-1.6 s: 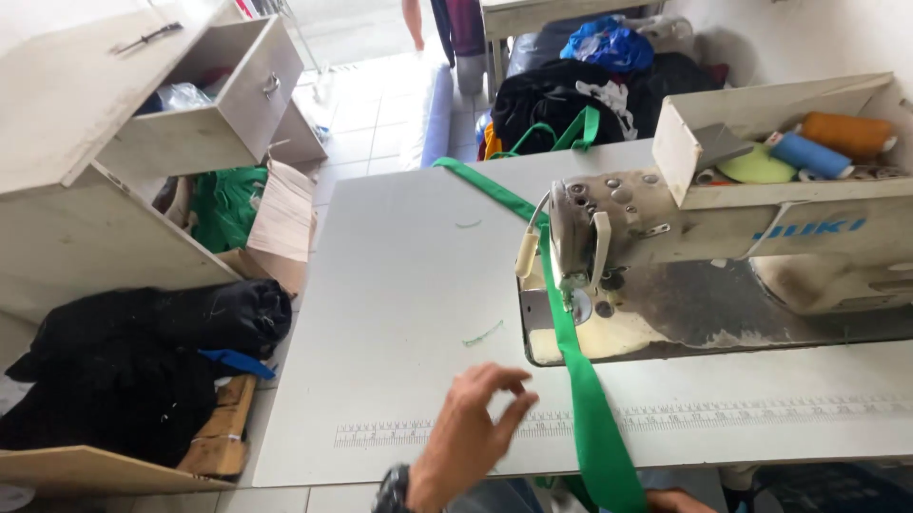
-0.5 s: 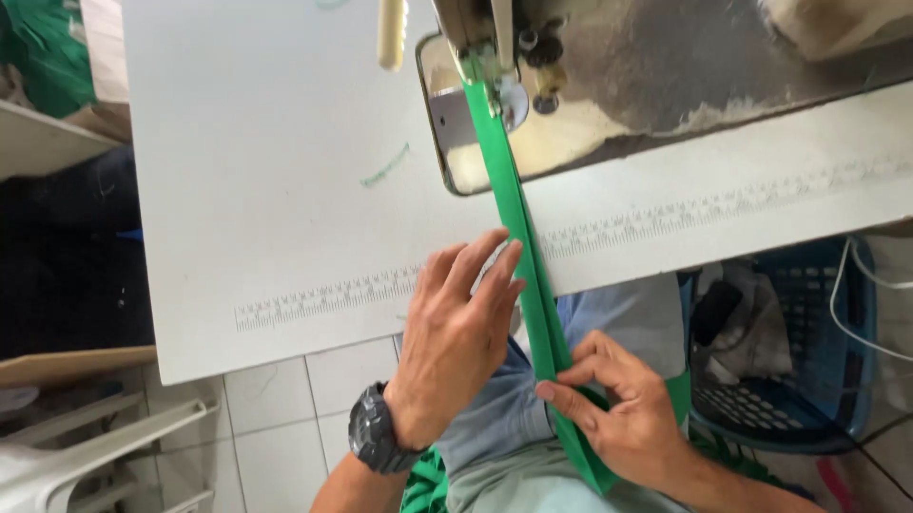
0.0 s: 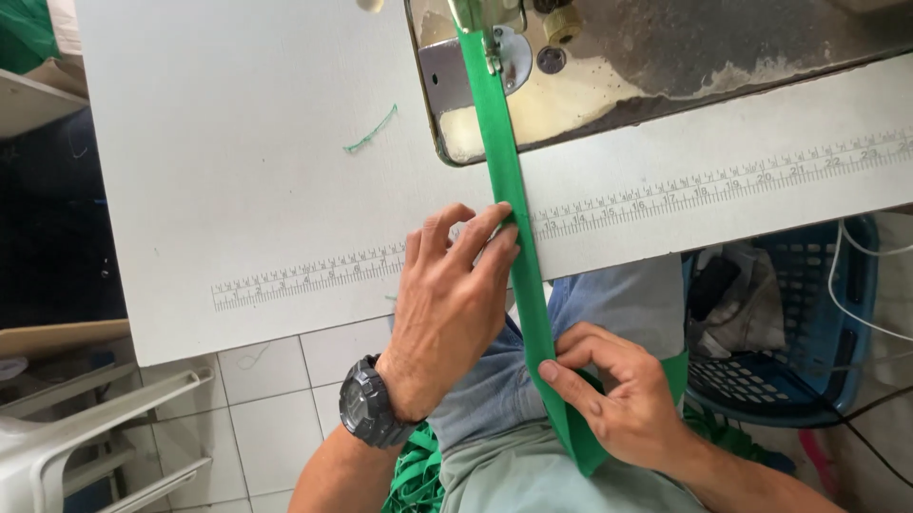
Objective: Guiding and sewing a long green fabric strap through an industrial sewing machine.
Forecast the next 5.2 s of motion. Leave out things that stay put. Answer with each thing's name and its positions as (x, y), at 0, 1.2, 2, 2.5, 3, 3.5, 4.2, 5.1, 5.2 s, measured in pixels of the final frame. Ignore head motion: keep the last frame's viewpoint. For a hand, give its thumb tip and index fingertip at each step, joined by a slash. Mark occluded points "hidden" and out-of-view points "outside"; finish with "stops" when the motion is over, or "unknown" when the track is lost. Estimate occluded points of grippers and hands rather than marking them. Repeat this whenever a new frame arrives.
long green fabric strap: (516, 221) (519, 236) (520, 211) (522, 219) (523, 218) (522, 220) (520, 205) (514, 182) (514, 178)
left hand: (504, 247)/(515, 224) (522, 310)/(535, 290) (521, 327)/(540, 294) (527, 334)/(542, 293) (526, 334)/(539, 292) (512, 203)/(501, 165) (525, 217)/(525, 175) (370, 9)/outside (465, 35)/outside
right hand: (547, 366)/(559, 380) (556, 359)/(559, 372) (559, 336)/(551, 325) (558, 304)/(552, 302) (556, 293)/(557, 300) (548, 303)/(553, 314) (548, 306)/(550, 311) (537, 303)/(539, 301) (537, 302)/(541, 305)

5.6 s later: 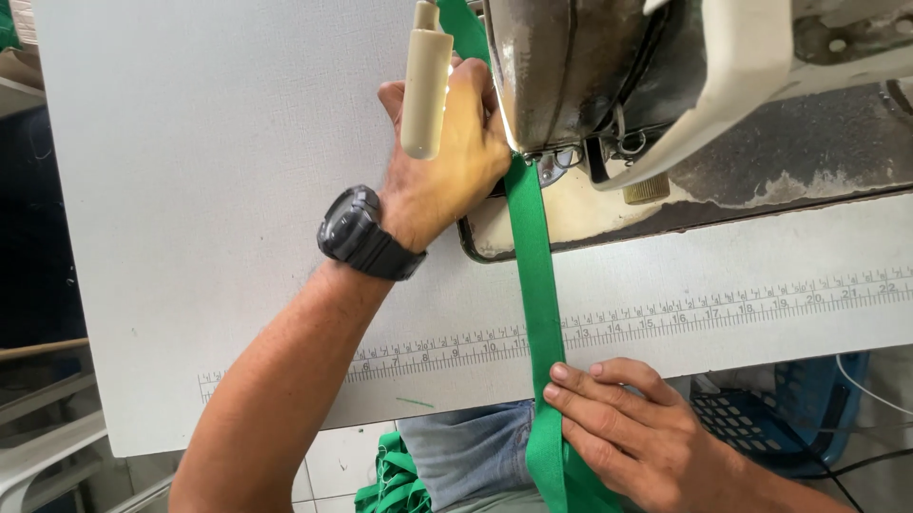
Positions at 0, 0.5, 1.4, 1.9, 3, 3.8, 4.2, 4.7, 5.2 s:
long green fabric strap: (535, 271) (538, 257) (530, 287) (548, 318) (541, 342) (535, 332) (541, 332) (541, 318) (550, 329)
left hand: (493, 96)/(487, 116) (500, 38)/(490, 49) (421, 145)/(423, 116) outside/(589, 505) outside outside outside outside (553, 365)/(550, 320)
right hand: (570, 440)/(566, 431) (584, 346)/(554, 350) (641, 343)/(556, 300) (581, 473)/(590, 470) (571, 455)/(561, 448) (575, 455)/(563, 452) (587, 469)/(562, 448) (573, 458)/(564, 440) (575, 446)/(575, 444)

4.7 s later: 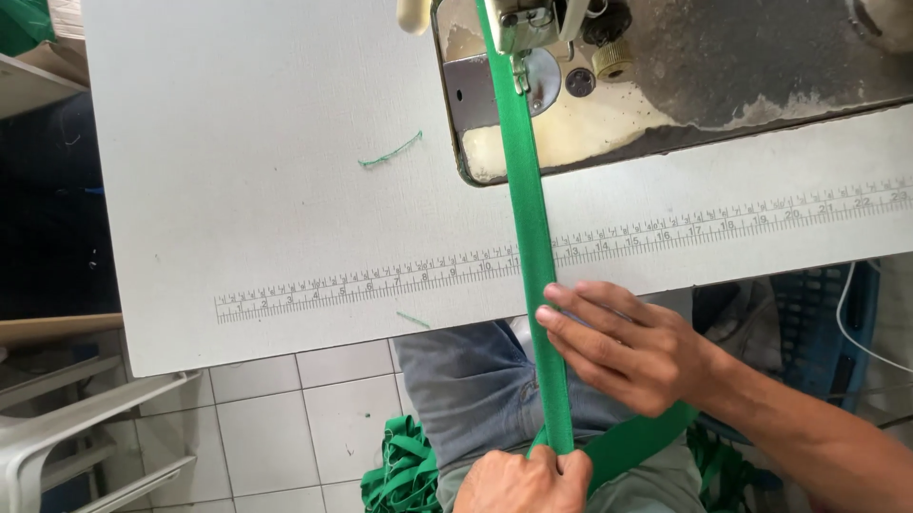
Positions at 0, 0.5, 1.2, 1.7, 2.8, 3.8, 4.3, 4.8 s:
long green fabric strap: (536, 256) (540, 244) (537, 233) (535, 225) (523, 192) (535, 295) stops
left hand: (556, 472)/(555, 469) (540, 259)/(536, 213) (468, 37)/(472, 24) (495, 35)/(508, 22) (467, 10)/outside outside/(571, 488) (583, 484)/(558, 458) (563, 468)/(538, 492)
right hand: (560, 351)/(552, 339) (562, 337)/(561, 337) (567, 350)/(570, 352) (564, 341)/(572, 345) (530, 176)/(539, 178) (549, 377)/(546, 367) (553, 369)/(543, 373) (553, 375)/(545, 376)

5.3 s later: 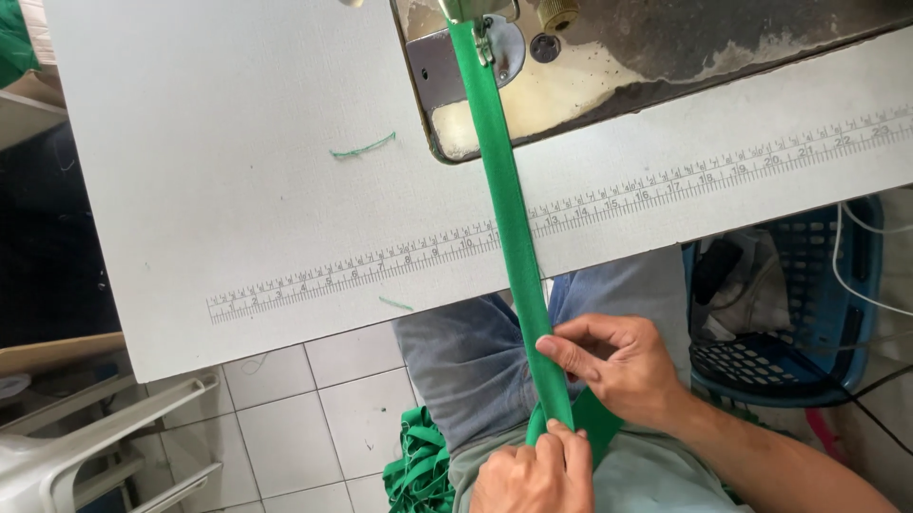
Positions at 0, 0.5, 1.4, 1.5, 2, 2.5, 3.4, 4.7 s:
long green fabric strap: (521, 256) (520, 228) (525, 233) (522, 216) (521, 208) (523, 196) (524, 205) (514, 179)
left hand: (575, 427)/(553, 424) (537, 307)/(537, 331) (557, 328)/(558, 354) (557, 328)/(565, 352) (499, 141)/(487, 88) outside (438, 8)/(445, 20) outside
right hand: (544, 352)/(548, 361) (552, 351)/(569, 364) (577, 282)/(537, 259) (557, 295)/(536, 278) (543, 288)/(532, 280) (551, 280)/(540, 273) (557, 271)/(542, 274) (529, 204)/(519, 205)

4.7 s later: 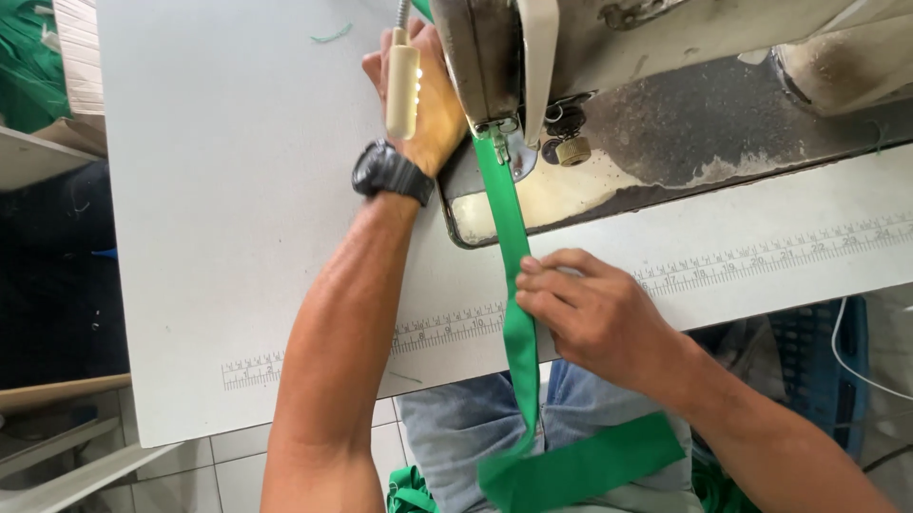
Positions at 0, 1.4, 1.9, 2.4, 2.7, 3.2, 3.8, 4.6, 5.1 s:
long green fabric strap: (515, 264) (518, 234) (519, 277) (527, 345) (531, 331) (527, 331) (523, 304) (526, 324) (535, 346)
right hand: (530, 294)/(521, 294) (537, 386)/(523, 356) (540, 399)/(537, 384) (555, 433)/(555, 442) (559, 428)/(562, 439) (561, 437)/(555, 447) (547, 421)/(563, 439) (546, 428)/(551, 445) (554, 429)/(566, 453)

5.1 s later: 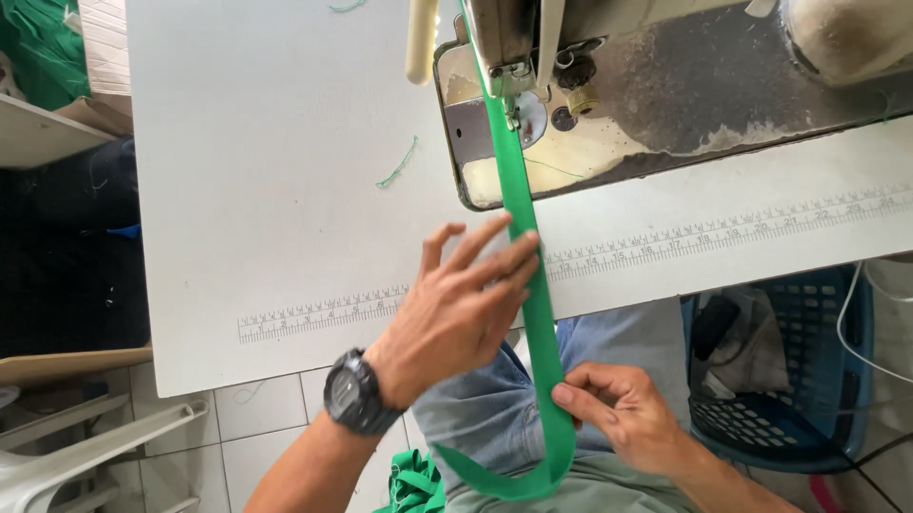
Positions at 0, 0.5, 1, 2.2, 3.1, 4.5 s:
long green fabric strap: (539, 306) (537, 288) (533, 249) (541, 254) (530, 200) (539, 275)
left hand: (525, 294)/(536, 263) (547, 349)/(553, 338) (541, 355)/(555, 339) (469, 82)/(480, 76) (487, 18)/(477, 30) (571, 428)/(554, 435)
right hand: (555, 389)/(566, 413) (566, 387)/(590, 416) (566, 332)/(542, 309) (562, 313)/(550, 305) (545, 234)/(533, 230) (568, 377)/(578, 385)

